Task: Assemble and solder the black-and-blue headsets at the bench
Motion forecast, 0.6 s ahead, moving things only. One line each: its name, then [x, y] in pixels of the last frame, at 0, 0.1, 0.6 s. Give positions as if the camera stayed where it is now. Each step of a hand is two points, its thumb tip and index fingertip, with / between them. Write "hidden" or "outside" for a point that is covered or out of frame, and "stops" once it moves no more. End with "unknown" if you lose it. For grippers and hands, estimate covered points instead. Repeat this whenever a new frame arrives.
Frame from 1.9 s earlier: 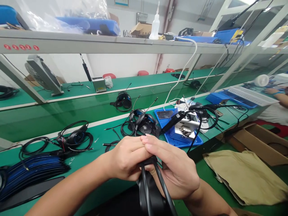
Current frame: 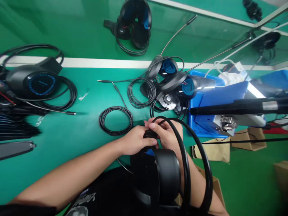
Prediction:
right hand: [148, 124]/[151, 124] [149, 127]/[151, 127] [154, 129]/[153, 118]

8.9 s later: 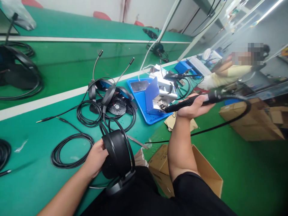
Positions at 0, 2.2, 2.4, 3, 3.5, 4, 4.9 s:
black-and-blue headset: [117, 156] [124, 152] [123, 150] [107, 155] [102, 157] [104, 156] [99, 163]
black electric screwdriver: [191, 102] hidden [141, 146] [183, 124] [193, 102] [192, 100] [161, 158]
left hand: [119, 146]/[117, 142] [116, 150]/[115, 143] [116, 150]/[115, 142] [117, 144]/[114, 140] [116, 146]/[107, 140] [116, 145]/[108, 140] [113, 144]/[105, 139]

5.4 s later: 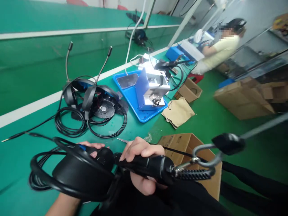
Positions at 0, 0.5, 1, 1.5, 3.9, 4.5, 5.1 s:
black-and-blue headset: [83, 174] [85, 170] [85, 165] [93, 153] [85, 157] [88, 154] [88, 155]
black electric screwdriver: [156, 164] [160, 152] [190, 94] hidden [189, 97] [114, 180] [100, 191]
left hand: [101, 154]/[90, 149] [102, 157]/[91, 150] [98, 155]/[90, 150] [85, 159]/[72, 154] [82, 158]/[69, 167] [83, 162]/[75, 158] [84, 166]/[76, 160]

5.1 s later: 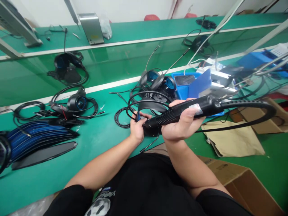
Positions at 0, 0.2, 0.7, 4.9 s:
black-and-blue headset: [149, 114] [149, 114] [144, 115] [197, 41]
black electric screwdriver: [184, 113] [178, 115] [165, 116] [200, 91]
left hand: [147, 119]/[141, 115] [145, 119]/[141, 115] [144, 119]/[141, 116] [32, 57]/[32, 67]
right hand: [191, 109]/[189, 102] [178, 114]/[183, 103] [168, 118]/[180, 107] [154, 139]/[151, 137]

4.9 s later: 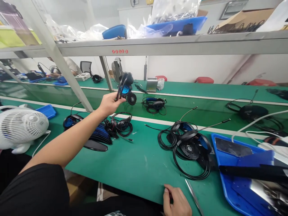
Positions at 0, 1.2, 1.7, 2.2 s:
black-and-blue headset with open earcup: [126, 89] [151, 192] [132, 185] [142, 184]
left hand: [124, 100]/[121, 102] outside outside [118, 213]/[129, 202]
right hand: [166, 190]/[164, 186] [171, 211]/[173, 210] [146, 151]/[149, 155] [152, 213]/[165, 203]

